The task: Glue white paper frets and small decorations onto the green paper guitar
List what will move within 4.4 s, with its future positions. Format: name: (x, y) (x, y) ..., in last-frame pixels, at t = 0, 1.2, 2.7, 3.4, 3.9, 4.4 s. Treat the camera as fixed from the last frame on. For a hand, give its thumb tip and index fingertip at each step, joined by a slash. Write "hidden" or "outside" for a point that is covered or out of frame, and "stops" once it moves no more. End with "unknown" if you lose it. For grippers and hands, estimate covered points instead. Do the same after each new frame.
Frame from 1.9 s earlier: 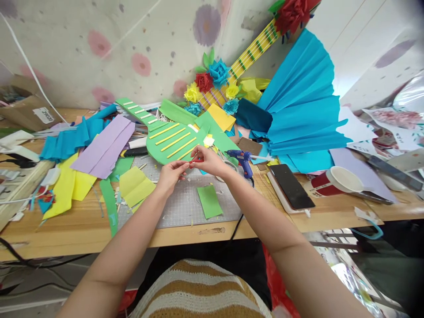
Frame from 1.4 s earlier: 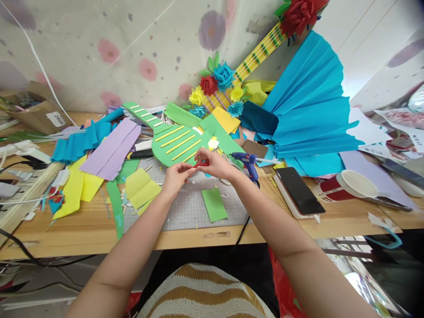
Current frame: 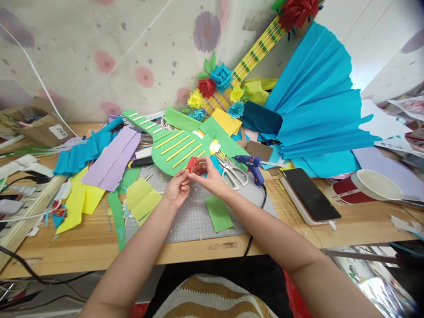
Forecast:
red crepe paper strip: (193, 165) (193, 164) (198, 167) (198, 166) (200, 167) (206, 162)
right hand: (188, 175)/(195, 164) (191, 171)/(199, 160) (196, 167)/(206, 162) (197, 168)/(206, 163) (196, 167)/(205, 159) (200, 160)/(208, 154)

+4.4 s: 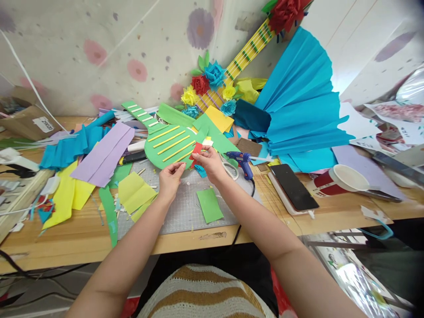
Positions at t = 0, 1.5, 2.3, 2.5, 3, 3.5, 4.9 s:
white-handled scissors: (227, 167) (227, 167) (227, 167) (220, 166) (220, 162) (200, 172) (215, 165)
red crepe paper strip: (197, 153) (202, 168) stops
right hand: (193, 154)/(200, 149) (237, 160)/(241, 164) (241, 164)/(250, 163) (224, 173)/(227, 170) (224, 168)/(228, 169) (201, 182)/(207, 171) (212, 173)/(220, 168)

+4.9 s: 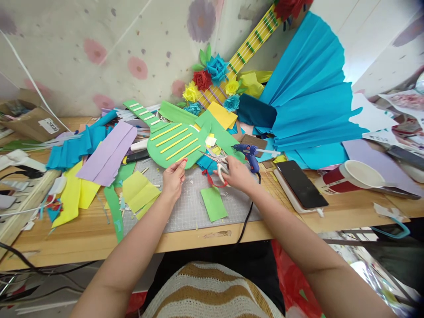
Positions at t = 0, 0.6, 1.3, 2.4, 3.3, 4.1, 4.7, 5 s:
white-handled scissors: (219, 163) (224, 162) (201, 170) (229, 166) stops
right hand: (216, 171)/(223, 165) (222, 169)/(229, 162) (200, 178)/(209, 171) (231, 171)/(236, 169) (192, 165)/(202, 159) (192, 161)/(204, 158) (191, 162)/(202, 159) (227, 165)/(234, 165)

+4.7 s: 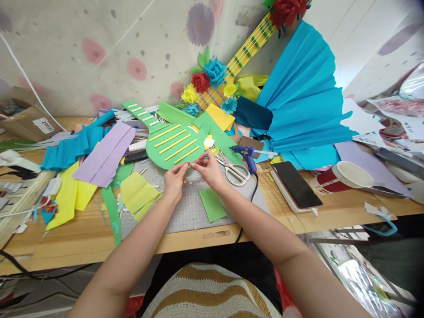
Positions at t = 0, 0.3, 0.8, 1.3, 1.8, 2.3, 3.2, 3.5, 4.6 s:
blue hot glue gun: (246, 153) (246, 153) (247, 152) (239, 145) (215, 144) (210, 152) stops
tiny red paper piece: (189, 163) (188, 162) (189, 164) (188, 158) (170, 143) (178, 152) (181, 156) stops
left hand: (189, 163)/(189, 163) (189, 163)/(189, 163) (190, 164)/(190, 164) (186, 158)/(187, 158) (172, 144)/(172, 143) (178, 153)/(178, 152) (181, 157)/(180, 157) stops
right hand: (191, 163)/(201, 160) (226, 166)/(232, 166) (237, 159)/(248, 158) (231, 152)/(231, 152) (207, 148)/(206, 154) (203, 157)/(208, 161) (203, 160)/(205, 159) (202, 160)/(203, 159) (202, 160)/(202, 157)

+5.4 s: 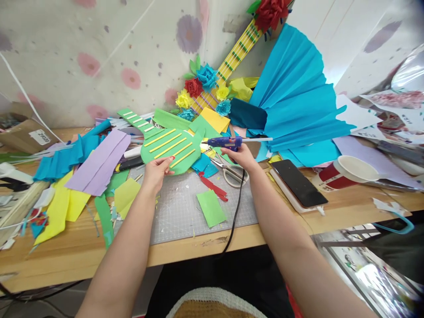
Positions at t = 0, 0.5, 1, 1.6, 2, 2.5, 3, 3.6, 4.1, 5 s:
blue hot glue gun: (228, 143) (239, 153) stops
tiny red paper piece: (173, 158) (182, 160) (183, 161) (196, 169) (192, 167) (194, 166) (191, 163) (198, 168) (196, 170) (196, 164)
left hand: (175, 158)/(174, 159) (183, 159)/(183, 160) (186, 161)/(183, 164) (200, 168)/(195, 172) (192, 158)/(195, 169) (193, 159)/(196, 169) (192, 161)/(188, 169) (200, 168)/(189, 165) (197, 168)/(185, 167) (194, 165)/(190, 162)
right hand: (221, 149)/(224, 152) (232, 157)/(238, 158) (240, 167)/(254, 164) (195, 174)/(193, 160) (195, 170)/(197, 160) (197, 165)/(205, 160) (201, 160)/(206, 162) (195, 165)/(201, 166) (199, 159)/(203, 163) (198, 162)/(200, 163)

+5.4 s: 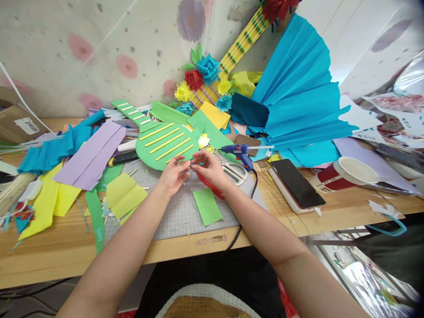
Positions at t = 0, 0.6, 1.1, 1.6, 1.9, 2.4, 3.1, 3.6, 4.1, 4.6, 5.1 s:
right hand: (191, 166)/(194, 158) (195, 162)/(200, 153) (193, 163)/(200, 151) (192, 166)/(198, 152) (195, 164)/(200, 151) (197, 167)/(195, 147) (192, 168)/(197, 147) (192, 166)/(199, 147) (195, 163)/(199, 151) (206, 157)/(210, 162) (239, 161)/(249, 159)

